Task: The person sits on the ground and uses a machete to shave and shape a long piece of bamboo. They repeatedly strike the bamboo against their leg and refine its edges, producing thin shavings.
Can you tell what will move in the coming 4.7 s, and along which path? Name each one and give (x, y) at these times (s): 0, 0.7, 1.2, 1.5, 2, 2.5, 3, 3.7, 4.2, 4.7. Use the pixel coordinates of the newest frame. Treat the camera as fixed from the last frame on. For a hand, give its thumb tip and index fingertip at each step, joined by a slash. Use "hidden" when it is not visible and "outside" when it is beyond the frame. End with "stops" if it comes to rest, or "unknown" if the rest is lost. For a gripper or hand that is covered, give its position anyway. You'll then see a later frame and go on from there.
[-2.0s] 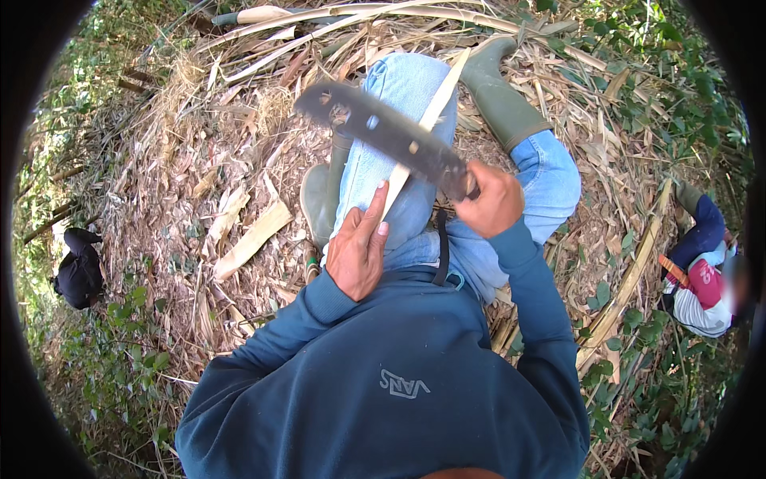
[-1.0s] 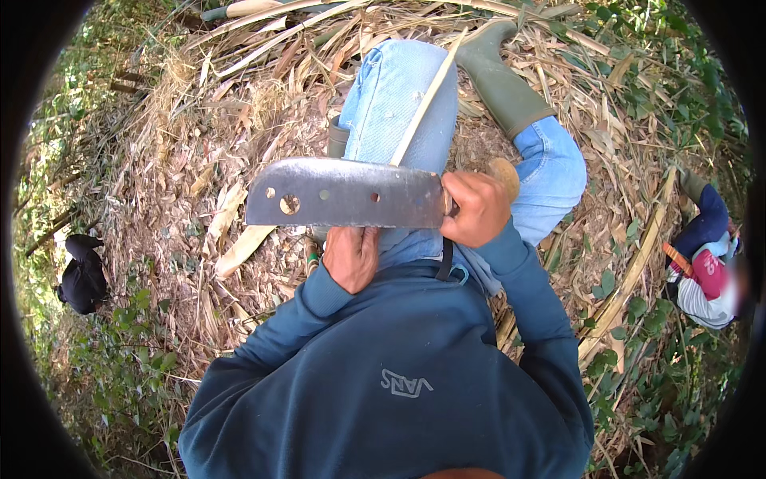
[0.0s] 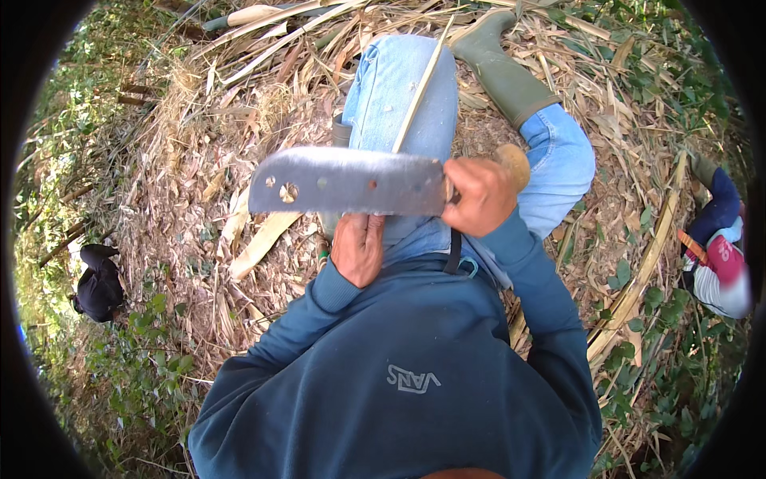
machete with holes in blade: (373, 183) (398, 104) (376, 160) (378, 147) (386, 188) (420, 102) (463, 51) (404, 167) (402, 157) (441, 69)
pointed bamboo strip: (409, 117) (403, 119) (403, 113) (404, 109) (409, 124) (414, 132) (418, 133) (419, 125) (422, 121) (416, 132)
left hand: (376, 207)/(376, 175) (374, 198)/(375, 170) (370, 200)/(364, 172) (373, 198)/(368, 169) (386, 210)/(379, 173) (394, 209)/(384, 169) (398, 215)/(390, 172) (404, 207)/(399, 192) (402, 207)/(392, 167) (403, 202)/(390, 160)
right hand: (446, 178)/(458, 170) (455, 156)/(469, 145) (448, 172)/(455, 159) (449, 165)/(455, 150) (459, 196)/(466, 182) (474, 154)/(485, 143) (499, 127)/(510, 122) (452, 176)/(478, 172) (462, 153)/(476, 145) (476, 124)/(489, 120)

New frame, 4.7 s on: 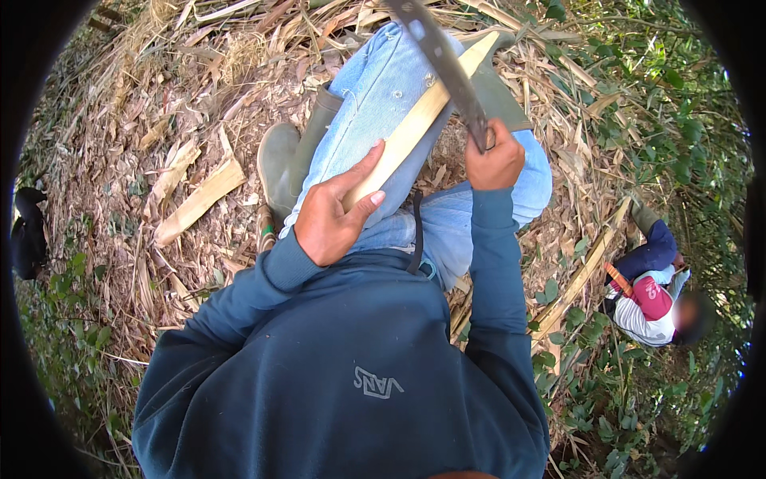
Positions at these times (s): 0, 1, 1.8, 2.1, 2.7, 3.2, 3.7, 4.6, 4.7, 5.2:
machete with holes in blade: (450, 69) (372, 156) (363, 127) (398, 63) (364, 150) (396, 90) (452, 59) (414, 99) stops
pointed bamboo strip: (414, 126) (424, 115) (415, 109) (396, 116) (394, 109) (383, 107) (375, 100) (367, 94) (365, 97) (361, 97)
left hand: (381, 195)/(377, 146) (377, 193)/(376, 153) (360, 187)/(362, 163) (357, 176)/(369, 152) (343, 171)/(360, 151) (328, 160)/(348, 146) (317, 158)/(336, 152) (306, 150)/(327, 163) stops
right hand: (465, 132)/(479, 132) (435, 150)/(455, 152) (423, 154)/(442, 156) (424, 131)/(443, 138) (424, 153)/(442, 153) (431, 135)/(446, 132) (455, 109)/(463, 111) (418, 151)/(426, 152) stops

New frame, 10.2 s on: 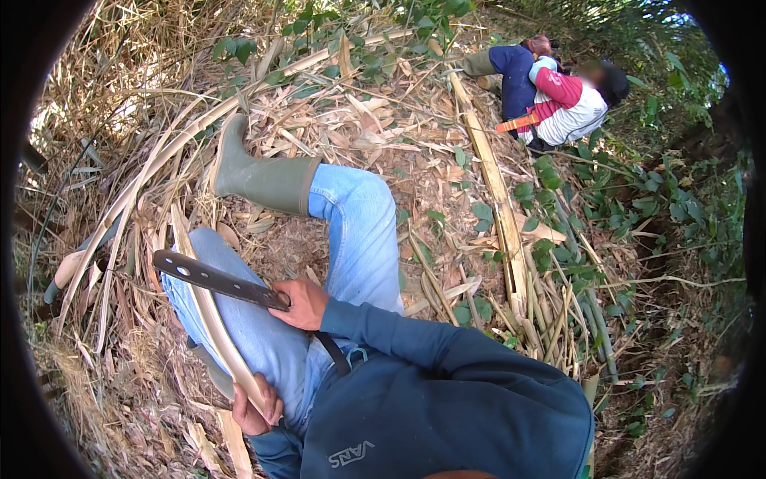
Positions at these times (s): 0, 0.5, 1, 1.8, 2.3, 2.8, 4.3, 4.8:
machete with holes in blade: (232, 285) (234, 287) (236, 289) (234, 291) (235, 291) (233, 291) (255, 345) (234, 296)
pointed bamboo strip: (212, 320) (213, 322) (213, 318) (207, 319) (205, 318) (201, 319) (236, 314) (236, 320)
left hand: (230, 382)/(249, 374) (231, 383)/(251, 372) (229, 385)/(250, 374) (224, 385)/(253, 383) (222, 386)/(253, 385) (223, 386)/(246, 376) (260, 361)/(266, 350) (258, 357)/(265, 348)
right hand: (272, 308)/(276, 295) (274, 310)/(276, 295) (275, 311)/(278, 298) (273, 313)/(274, 299) (274, 314)/(276, 300) (272, 313)/(274, 300) (292, 323)/(301, 307) (286, 297)/(297, 284)

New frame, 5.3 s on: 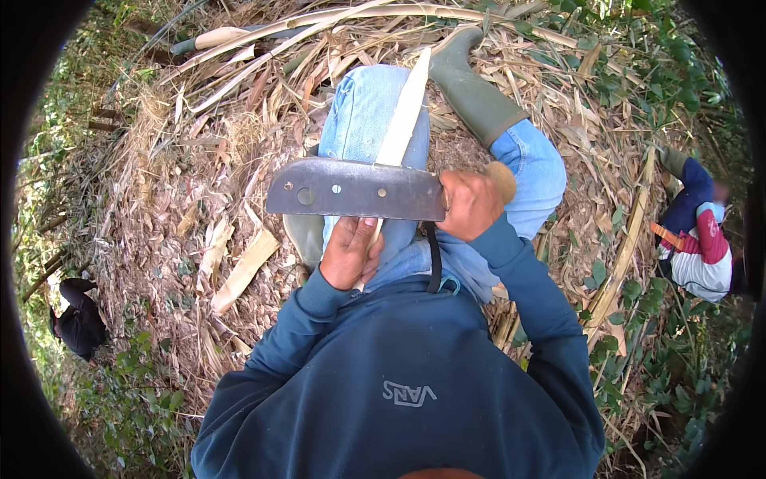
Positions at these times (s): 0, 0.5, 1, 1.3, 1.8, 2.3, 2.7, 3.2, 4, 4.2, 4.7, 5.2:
machete with holes in blade: (381, 192) (370, 215) (371, 186) (414, 103) (541, 133) (557, 248) (550, 249) stops
pointed bamboo strip: (390, 156) (373, 155) (380, 137) (378, 148) (371, 138) (361, 116) (356, 3) (440, 109) (462, 36) (442, 13) outside outside
left hand: (373, 213)/(381, 215) (351, 215)/(359, 214) (356, 206)/(364, 216) (358, 207)/(364, 217) (352, 203)/(363, 214) (361, 182)/(367, 176) (351, 52)/(376, 36) (439, 124)/(439, 120) (424, 79)/(419, 81) (402, 66)/(401, 66) (360, 60)/(361, 52) (335, 66)/(336, 66)
right hand: (430, 193)/(447, 186) (419, 222)/(433, 214) (418, 195)/(432, 193) (440, 146)/(459, 154) (527, 180)/(516, 182) (541, 271)/(547, 276) (525, 273)/(543, 277) (528, 267)/(543, 272) (525, 272)/(538, 275) stops

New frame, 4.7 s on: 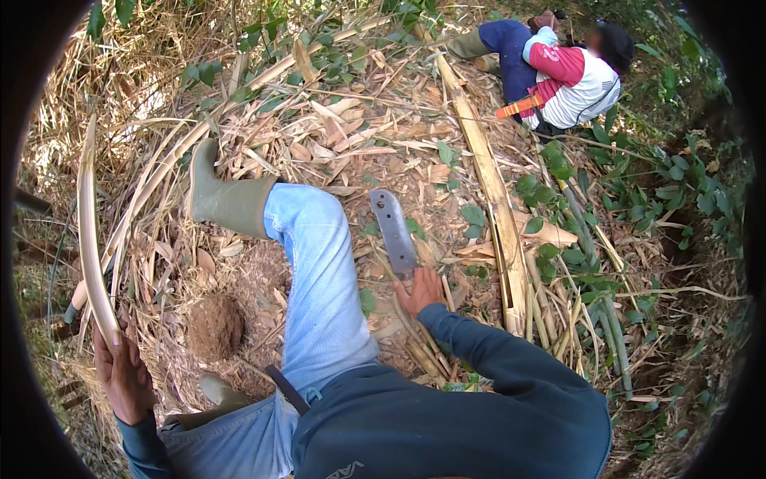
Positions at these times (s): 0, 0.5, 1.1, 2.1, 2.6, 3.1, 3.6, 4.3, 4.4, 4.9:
machete with holes in blade: (397, 243) (403, 244) (396, 244) (410, 243) (407, 234) (386, 226) (316, 300) (388, 247) (405, 237) (409, 234)
pointed bamboo strip: (90, 251) (95, 266) (88, 279) (48, 303) (98, 365) (136, 370) (141, 366) (146, 353) (147, 351) (157, 365)
left hand: (114, 334)/(115, 318) (116, 338)/(120, 329) (110, 328)/(109, 322) (86, 375)/(89, 368) (96, 362)/(97, 341) (137, 365)/(127, 351) (165, 355)/(161, 344) (184, 336)/(180, 327) (186, 335)/(183, 326) (174, 348)/(165, 338)
right hand: (398, 284)/(415, 278) (401, 286)/(420, 277) (397, 287)/(415, 280) (407, 285)/(426, 275) (407, 274)/(429, 261) (391, 292)/(409, 277) (343, 411)/(344, 376) (375, 317)/(390, 299) (403, 274)/(422, 267) (409, 273)/(427, 262)

